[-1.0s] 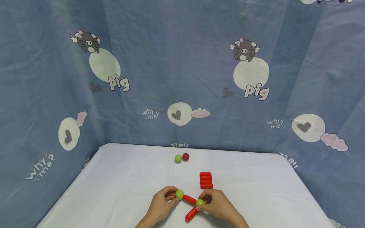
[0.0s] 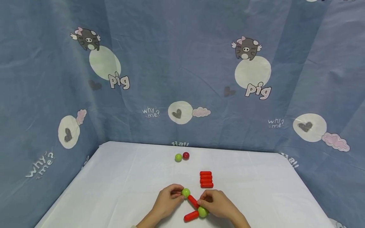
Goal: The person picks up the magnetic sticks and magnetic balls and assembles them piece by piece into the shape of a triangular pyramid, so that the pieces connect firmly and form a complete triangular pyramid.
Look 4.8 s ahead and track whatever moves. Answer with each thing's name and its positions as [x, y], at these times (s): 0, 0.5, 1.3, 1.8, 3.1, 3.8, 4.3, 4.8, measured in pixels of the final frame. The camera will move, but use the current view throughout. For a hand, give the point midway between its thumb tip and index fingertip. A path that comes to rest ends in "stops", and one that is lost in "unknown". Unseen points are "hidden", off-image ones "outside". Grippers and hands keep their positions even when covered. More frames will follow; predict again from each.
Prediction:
green magnetic ball: [186, 193] [193, 194] [200, 197] stops
green magnetic ball: [202, 212] [206, 218] [208, 223] stops
red magnetic stick: [193, 202] [199, 206] [204, 211] stops
red magnetic stick: [192, 216] [193, 219] [196, 222] stops
left hand: [179, 192] [187, 193] [192, 194] [191, 187] [197, 184] [199, 184] [199, 184] [192, 185]

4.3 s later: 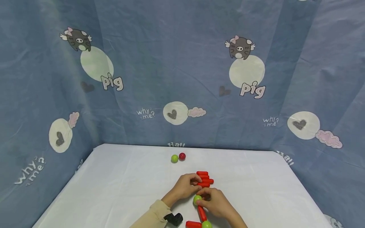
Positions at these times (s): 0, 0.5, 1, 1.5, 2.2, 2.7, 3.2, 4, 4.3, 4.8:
red magnetic stick: [204, 185] [197, 186] [189, 189] [184, 196] [182, 202] [184, 203] stops
left hand: [195, 184] [189, 186] [182, 190] [177, 197] [176, 202] [177, 204] stops

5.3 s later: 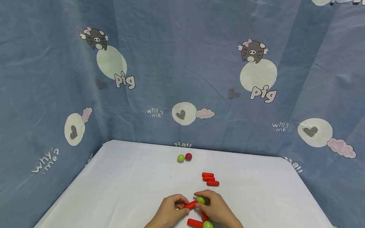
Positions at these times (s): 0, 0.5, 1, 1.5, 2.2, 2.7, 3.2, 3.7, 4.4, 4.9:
green magnetic ball: [181, 158] [181, 158] [181, 158] [181, 158] [181, 158] [181, 158] [181, 157] [181, 157] [181, 160] [178, 166]
left hand: [185, 206] [183, 201] [173, 185] [173, 172] [174, 162] [176, 158] [176, 156] [177, 156] [176, 159] [173, 164]

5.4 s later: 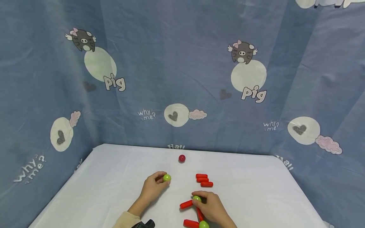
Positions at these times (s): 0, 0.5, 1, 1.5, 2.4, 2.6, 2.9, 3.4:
green magnetic ball: [167, 179] [166, 187] [168, 198] [171, 207] [175, 208] stops
left hand: [164, 176] [163, 186] [166, 196] [169, 205] [172, 208] [173, 208] unknown

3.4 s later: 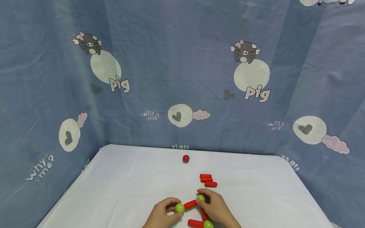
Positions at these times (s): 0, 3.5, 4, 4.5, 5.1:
green magnetic ball: [201, 199] [197, 197] [196, 197] [193, 197] [192, 196]
red magnetic stick: [204, 214] [200, 209] [200, 209] [198, 208] [198, 207]
green magnetic ball: [180, 208] [180, 214] stops
left hand: [177, 207] [179, 214] [179, 214] [178, 216] [177, 216]
right hand: [191, 195] [195, 220] unknown

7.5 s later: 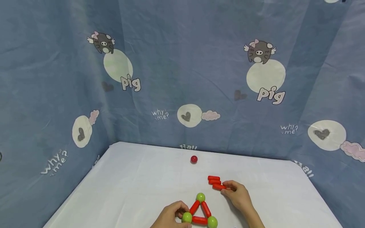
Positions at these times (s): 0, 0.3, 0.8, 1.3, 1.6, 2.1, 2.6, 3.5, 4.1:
red magnetic stick: [220, 187] [220, 185] [221, 184] [218, 182] [214, 181] [211, 180] [209, 182] [203, 186] [201, 189]
right hand: [217, 187] [217, 186] [217, 183] [216, 177] [211, 176] [208, 176] [205, 178] [198, 184] [195, 187]

